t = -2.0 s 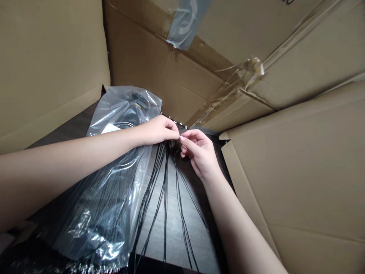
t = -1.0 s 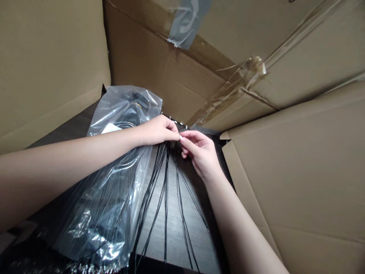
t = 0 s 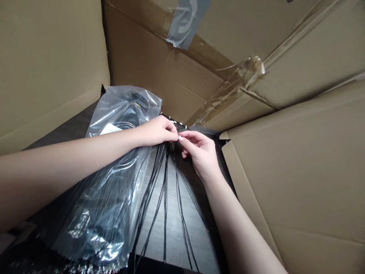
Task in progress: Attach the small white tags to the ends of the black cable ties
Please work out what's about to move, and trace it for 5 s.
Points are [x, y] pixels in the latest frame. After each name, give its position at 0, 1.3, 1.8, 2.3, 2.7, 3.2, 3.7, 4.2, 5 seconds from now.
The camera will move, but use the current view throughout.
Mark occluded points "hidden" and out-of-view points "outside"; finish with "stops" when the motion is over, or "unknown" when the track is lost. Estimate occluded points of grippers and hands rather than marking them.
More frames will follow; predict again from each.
thin black cable: [134, 189] [134, 194] [135, 197] [134, 198] [132, 199] [132, 201] [133, 202] stops

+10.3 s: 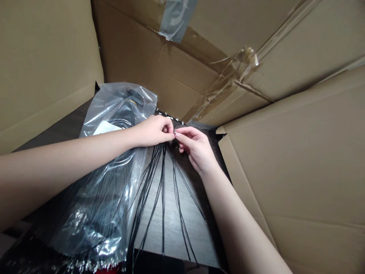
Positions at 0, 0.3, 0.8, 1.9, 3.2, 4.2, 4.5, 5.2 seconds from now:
thin black cable: [133, 200] [134, 200] [136, 201] [140, 202] [139, 201] [140, 199] stops

